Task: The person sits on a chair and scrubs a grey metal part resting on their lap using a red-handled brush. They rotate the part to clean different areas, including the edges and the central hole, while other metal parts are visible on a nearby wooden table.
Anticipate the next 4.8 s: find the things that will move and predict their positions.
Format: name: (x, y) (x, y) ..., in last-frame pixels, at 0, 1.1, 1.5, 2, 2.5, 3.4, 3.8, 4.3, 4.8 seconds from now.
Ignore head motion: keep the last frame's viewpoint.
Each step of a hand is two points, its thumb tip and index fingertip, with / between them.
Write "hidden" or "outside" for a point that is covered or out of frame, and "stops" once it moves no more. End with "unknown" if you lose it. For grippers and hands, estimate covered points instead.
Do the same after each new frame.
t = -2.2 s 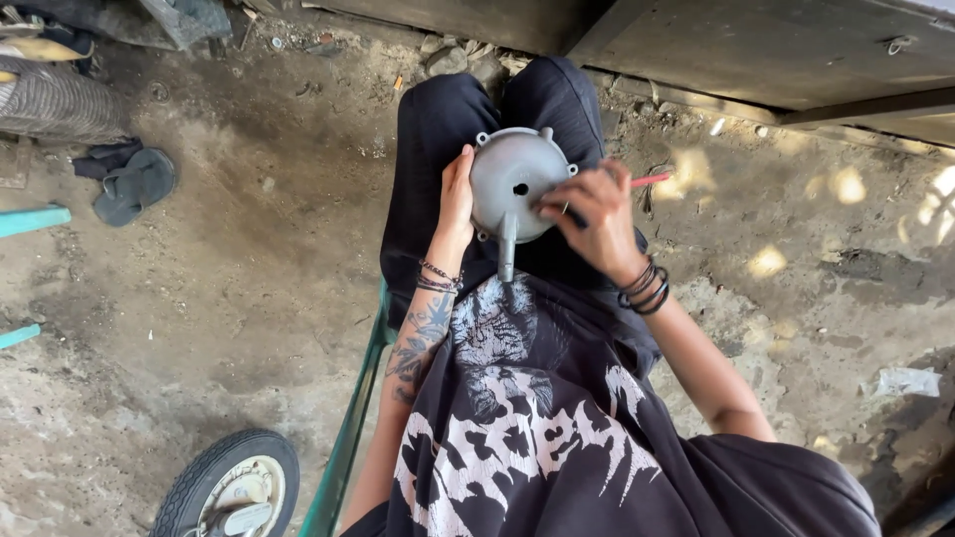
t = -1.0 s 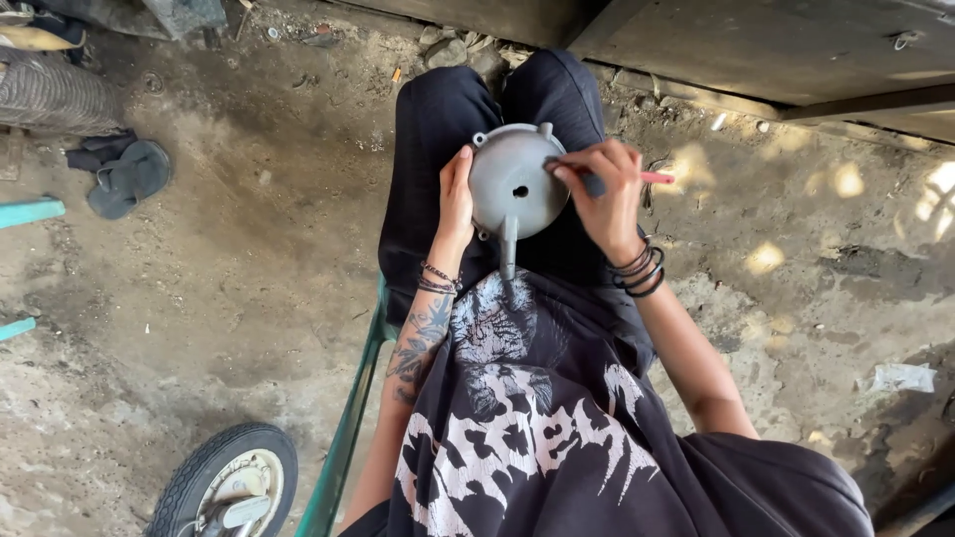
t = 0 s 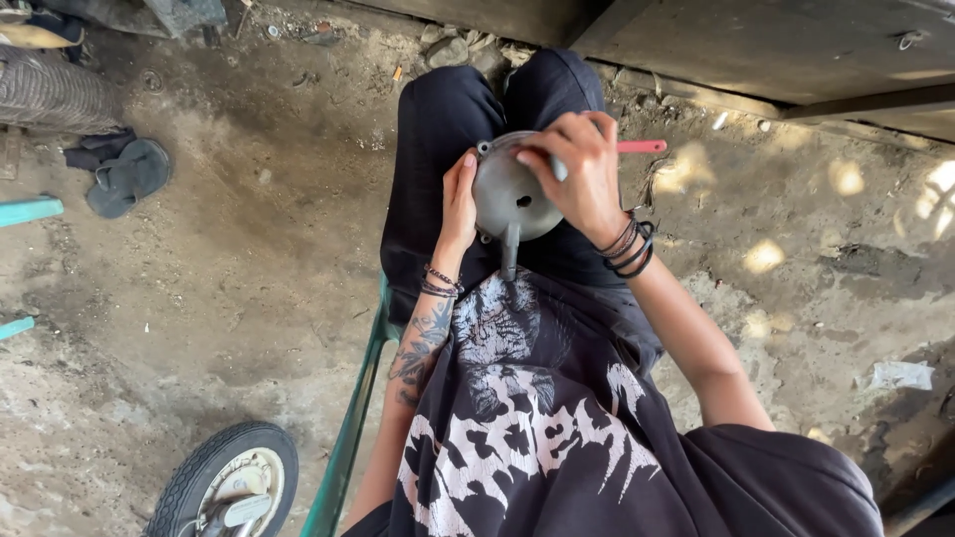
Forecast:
grey round metal cover with tube: (521, 189) (509, 179) (514, 181) (509, 175) (516, 174) (521, 179) (522, 170) (518, 173) (524, 163)
red-handled brush: (609, 148) (571, 151) (603, 138) (573, 167) (599, 201) (589, 181) (565, 157) (597, 102) (563, 141)
left hand: (477, 154)/(479, 148) (460, 133)/(478, 130) (459, 131)/(480, 130) (463, 130)/(477, 131) (488, 137)/(478, 137) (496, 131)/(494, 132) (486, 128)/(500, 127) (469, 121)/(494, 117) (489, 123)/(508, 122)
right hand: (517, 156)/(529, 145) (479, 193)/(493, 184) (511, 152)/(524, 142) (488, 197)/(496, 186) (517, 193)/(522, 185) (505, 168)/(509, 159) (496, 191)/(488, 182) (513, 139)/(521, 128) (489, 198)/(503, 182)

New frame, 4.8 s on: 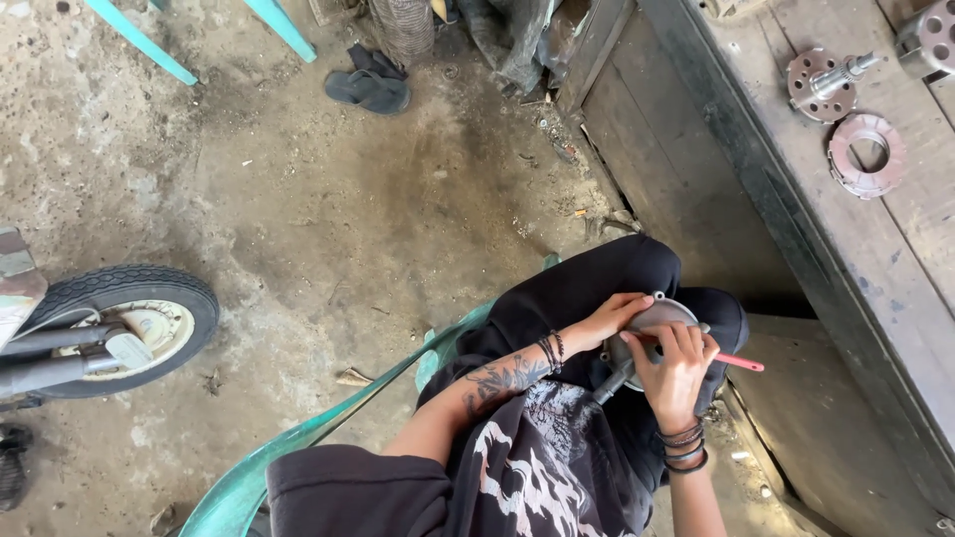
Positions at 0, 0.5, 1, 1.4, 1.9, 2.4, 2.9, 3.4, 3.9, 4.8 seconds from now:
grey round metal cover with tube: (651, 340) (654, 345) (640, 342) (641, 341) (639, 331) (639, 338) (638, 328) (630, 330) (630, 332) (636, 335)
red-handled brush: (707, 354) (744, 362) (741, 368) (737, 365) (699, 362) (744, 370) (700, 366) (725, 373) (718, 382) (721, 369)
left hand: (660, 299)/(663, 309) (664, 303)/(668, 316) (662, 300)/(644, 297) (663, 296)/(638, 291) (644, 293)/(625, 287) (650, 295)/(629, 288) (643, 294)/(625, 286) (639, 290)/(629, 285) (644, 292)/(632, 285) (650, 294)/(628, 287)
right hand: (619, 336)/(642, 337) (661, 327)/(684, 328) (670, 324)/(690, 330) (668, 323)/(691, 329) (618, 337)/(642, 341) (673, 326)/(697, 333) (616, 336)/(641, 340) (651, 329)/(679, 339) (649, 332)/(673, 343) (645, 327)/(670, 334)

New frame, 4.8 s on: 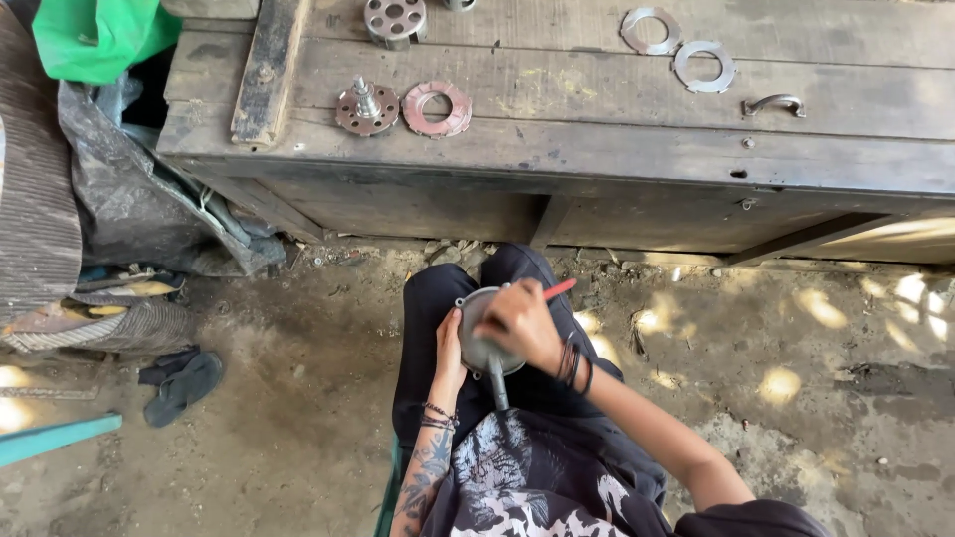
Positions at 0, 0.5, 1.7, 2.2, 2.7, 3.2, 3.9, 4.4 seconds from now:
red-handled brush: (539, 298) (545, 290) (556, 290) (579, 344) (580, 342) (551, 376) (539, 369) (549, 363)
left hand: (458, 307)/(455, 310) (461, 310)/(456, 312) (482, 302)/(466, 303) (473, 296)/(469, 303) stops
right hand: (474, 333)/(489, 319) (478, 314)/(496, 302) (492, 296)/(511, 290) (513, 328)/(530, 324) (515, 325)/(531, 320) (508, 364)/(517, 356) (488, 353)/(497, 346) (488, 344)/(499, 339)

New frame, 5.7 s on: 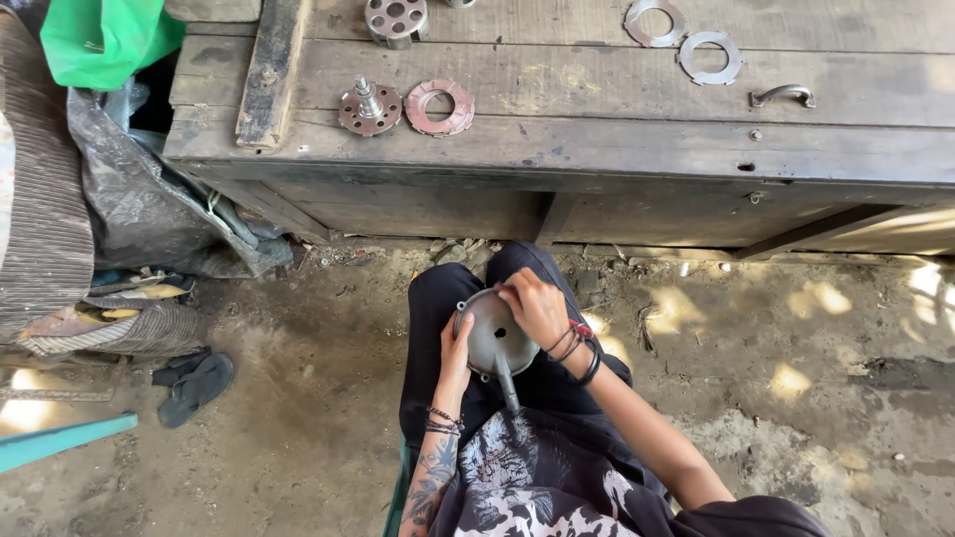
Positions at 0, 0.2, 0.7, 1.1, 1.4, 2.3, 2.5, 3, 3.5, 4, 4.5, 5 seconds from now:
red-handled brush: (558, 316) (543, 339) (537, 309) (542, 355) (560, 367) (598, 325) (596, 309) (574, 295) (563, 310) (563, 303) (544, 327) (543, 332)
left hand: (485, 299)/(465, 299) (473, 295)/(464, 299) (444, 305)/(462, 303) (464, 302)/(462, 301) (465, 305)/(463, 307) (434, 325)/(464, 319) (465, 358)/(481, 340) (470, 351)/(474, 330) (498, 343)/(475, 325) (497, 338)/(477, 322) (496, 334)/(476, 322) (491, 331)/(474, 322)
right hand: (500, 295)/(509, 291) (481, 326)/(490, 322) (470, 310)/(481, 304) (483, 372)/(490, 364) (500, 389)/(508, 378) (534, 348)/(535, 339) (544, 324)/(545, 309) (566, 291)/(559, 266) (553, 312)/(552, 304) (557, 302)/(560, 295) (541, 328)/(548, 327) (537, 335)/(543, 332)

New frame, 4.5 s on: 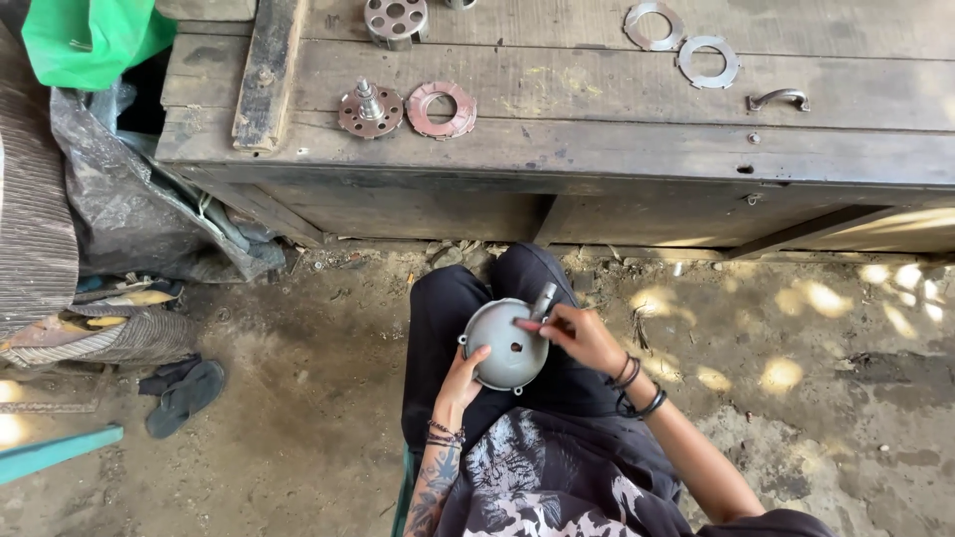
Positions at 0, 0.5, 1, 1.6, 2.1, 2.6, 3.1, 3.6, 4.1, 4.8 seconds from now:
red-handled brush: (546, 330) (545, 335) (562, 307) (561, 306) (552, 321) (541, 345) (549, 316) (561, 305) (542, 317) (548, 311)
left hand: (498, 337)/(476, 325) (493, 335)/(474, 325) (493, 331)/(475, 322) (492, 333)/(476, 323) (493, 333)/(475, 322) (491, 333)/(473, 322) (492, 333)/(476, 324) (503, 346)/(476, 329) (531, 354)/(514, 339) (532, 351)/(520, 348)
right hand: (543, 331)/(550, 329) (539, 338)/(545, 335) (557, 309)/(563, 311) (554, 307)/(560, 312) (547, 321)/(555, 322) (533, 348)/(542, 346) (544, 319)/(553, 318) (556, 307)/(567, 309) (540, 316)/(546, 321) (541, 308)/(552, 314)

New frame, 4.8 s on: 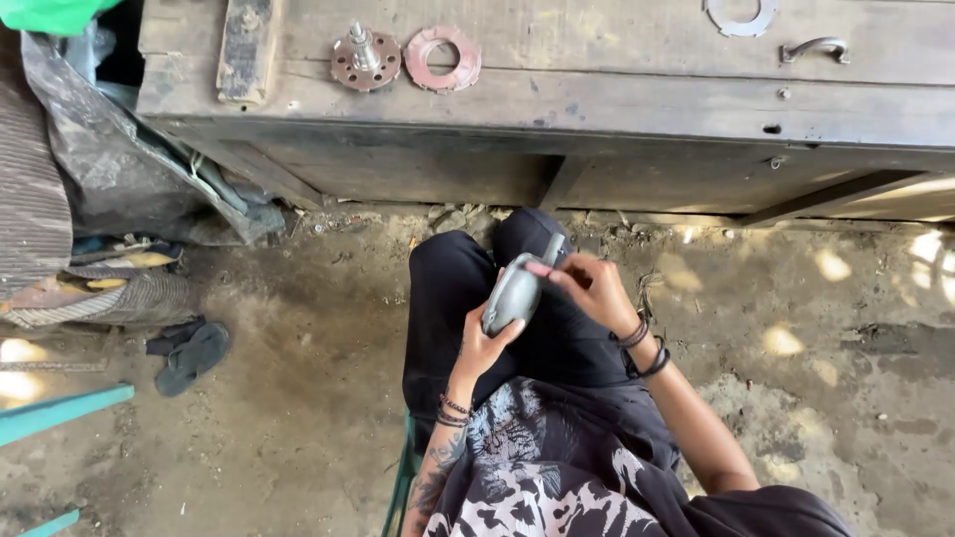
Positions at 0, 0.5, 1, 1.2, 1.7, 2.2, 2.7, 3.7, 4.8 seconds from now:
grey round metal cover with tube: (513, 295) (508, 284) (501, 288) (504, 290) (501, 287) (495, 293) (503, 298) (509, 291) (500, 260)
red-handled brush: (555, 276) (518, 312) (545, 268) (532, 302) (518, 301) (540, 264) (563, 292) (556, 302) (548, 296)
left hand: (539, 318)/(525, 314) (488, 298)/(489, 290) (494, 302)/(495, 291) (490, 307)/(496, 325) (487, 308)/(493, 329) (471, 321)/(484, 328) (442, 273)/(465, 282) (503, 370)/(557, 359) (521, 339)/(575, 348)
right hand: (549, 273)/(559, 279) (515, 308)/(527, 319) (542, 268)/(549, 277) (525, 300)/(538, 304) (518, 295)/(527, 312) (538, 264)/(547, 282) (554, 291)/(545, 286) (559, 267)/(561, 293) (545, 275)/(550, 283)

